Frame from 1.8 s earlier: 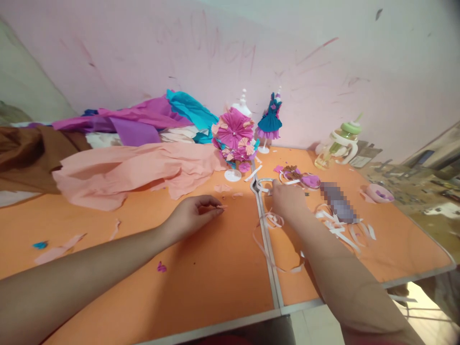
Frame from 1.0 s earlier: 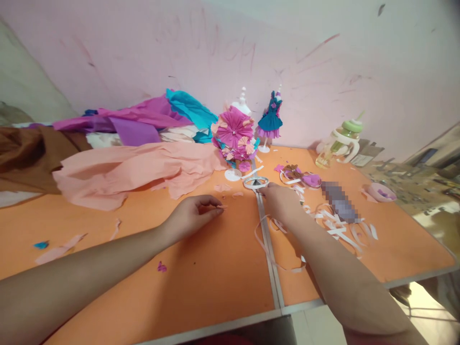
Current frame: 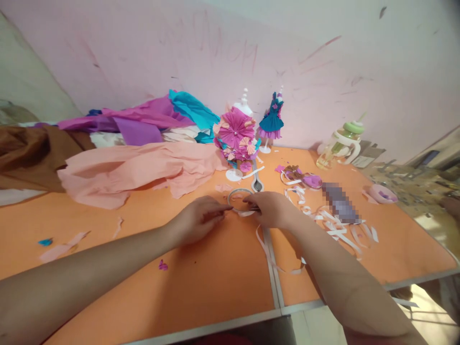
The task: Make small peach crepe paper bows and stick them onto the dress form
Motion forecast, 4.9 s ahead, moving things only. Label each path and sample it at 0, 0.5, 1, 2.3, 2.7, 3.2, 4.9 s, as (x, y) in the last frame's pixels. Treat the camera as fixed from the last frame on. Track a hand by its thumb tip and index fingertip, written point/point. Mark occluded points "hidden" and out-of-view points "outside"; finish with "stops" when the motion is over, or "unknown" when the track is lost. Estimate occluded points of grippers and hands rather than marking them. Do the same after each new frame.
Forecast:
white tape roll: (241, 201) (237, 200) (238, 197) (233, 194) (215, 200) (212, 194) hidden
small peach crepe paper bow: (224, 213) (220, 209) (216, 206) (209, 210) hidden hidden hidden
left hand: (222, 216)/(232, 209) (203, 204)/(209, 210) (213, 202)/(217, 198) (212, 201)/(216, 194) (224, 219)/(222, 217) (220, 209)/(226, 199) unknown
right hand: (259, 212)/(246, 204) (255, 207)/(246, 206) (251, 205)/(245, 202) (237, 206)/(243, 205) (226, 217)/(229, 213) (225, 209)/(226, 210) (240, 213)/(233, 214)

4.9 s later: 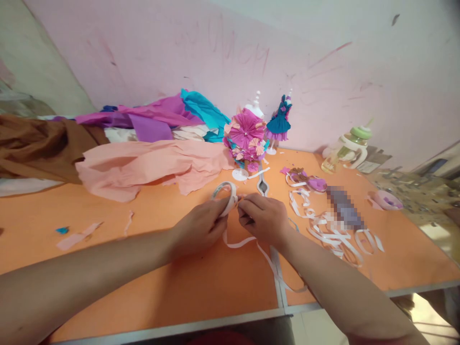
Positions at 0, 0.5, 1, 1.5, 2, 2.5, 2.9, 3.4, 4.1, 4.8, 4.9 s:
white tape roll: hidden (227, 209) (229, 215) (225, 214) (221, 200) (224, 202) (227, 204) (226, 204) (225, 203) (224, 209) (224, 208)
black and yellow thread snips: hidden (261, 210) (252, 220) (260, 205) (257, 188) (242, 202) (245, 202) (243, 206) (255, 191) (256, 200) (255, 200)
right hand: (247, 212)/(241, 212) (253, 210)/(250, 212) (242, 221)/(239, 222) (250, 204)/(247, 207) (256, 192)/(247, 185) (245, 198)/(243, 213) (246, 197)/(244, 215) (244, 199)/(244, 217) (246, 197)/(250, 201) (245, 204)/(246, 206) (245, 204)/(246, 207)

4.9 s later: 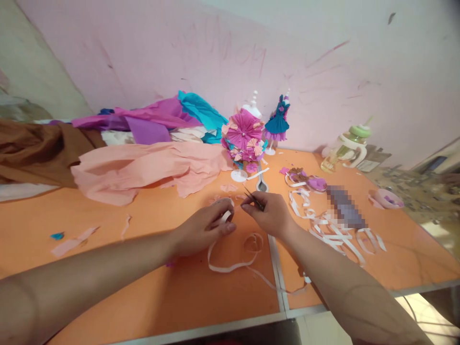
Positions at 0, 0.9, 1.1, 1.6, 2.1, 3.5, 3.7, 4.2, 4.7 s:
white tape roll: (222, 210) (217, 198) (219, 201) (222, 202) (231, 210) (239, 231) stops
black and yellow thread snips: (254, 200) (240, 202) (237, 202) (237, 204) (264, 181) (254, 203) stops
left hand: (232, 221)/(228, 223) (223, 197)/(227, 196) (224, 200)/(229, 195) (228, 207)/(230, 193) (230, 232)/(244, 221) (234, 221)/(230, 222) (233, 223)/(231, 223) (221, 198)/(222, 195) (224, 202)/(221, 200)
right hand: (244, 205)/(246, 208) (243, 205)/(241, 210) (240, 207)/(238, 210) (235, 210)/(234, 213) (261, 188)/(257, 187) (249, 209)/(243, 201) (239, 221)/(229, 212) (246, 203)/(245, 202) (238, 215)/(249, 176)

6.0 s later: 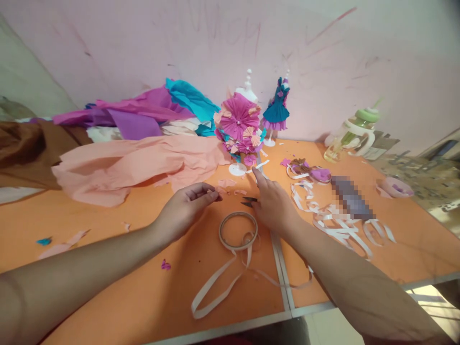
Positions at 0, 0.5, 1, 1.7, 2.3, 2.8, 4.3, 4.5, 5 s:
black and yellow thread snips: (251, 202) (244, 209) (249, 203) (245, 202) (250, 206) (249, 192) (234, 205) (235, 206) (236, 210)
small peach crepe paper bow: (220, 195) (218, 193) (215, 192) (225, 199) (225, 199) (220, 193) (226, 202) (225, 203) (227, 208)
left hand: (218, 194)/(218, 196) (216, 191)/(216, 194) (216, 190)/(215, 192) (224, 202)/(222, 202) (225, 201)/(223, 202) (218, 193)/(218, 194) (225, 202)/(225, 204) (226, 204)/(225, 205) (229, 209)/(227, 209)
right hand: (257, 199)/(254, 169) (251, 207)/(239, 174) (252, 207)/(244, 173) (246, 213)/(245, 215) (251, 197)/(252, 193) (246, 193)/(247, 187) (231, 207)/(238, 216) (232, 210)/(240, 219) (231, 212)/(240, 223)

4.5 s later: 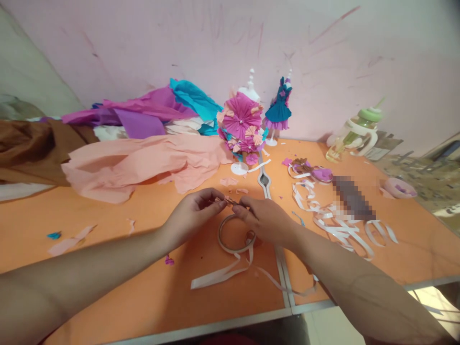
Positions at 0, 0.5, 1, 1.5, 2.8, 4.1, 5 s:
black and yellow thread snips: (236, 204) (237, 208) (239, 199) (249, 195) stops
right hand: (234, 207)/(242, 217) (233, 210)/(242, 221) (238, 202)/(247, 212) (235, 204)/(239, 206) (234, 205)/(238, 204) (235, 202)/(237, 204) (235, 210)/(237, 209)

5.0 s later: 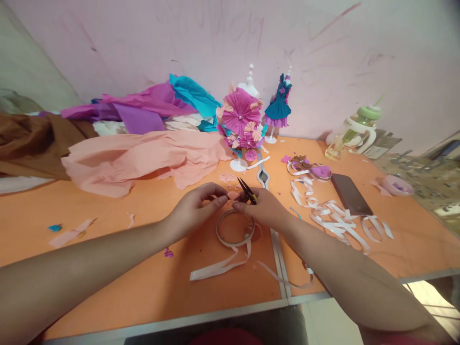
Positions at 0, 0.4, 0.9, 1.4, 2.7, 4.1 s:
small peach crepe paper bow: (232, 196) (232, 200) (231, 202) (230, 201) (230, 205) (229, 199)

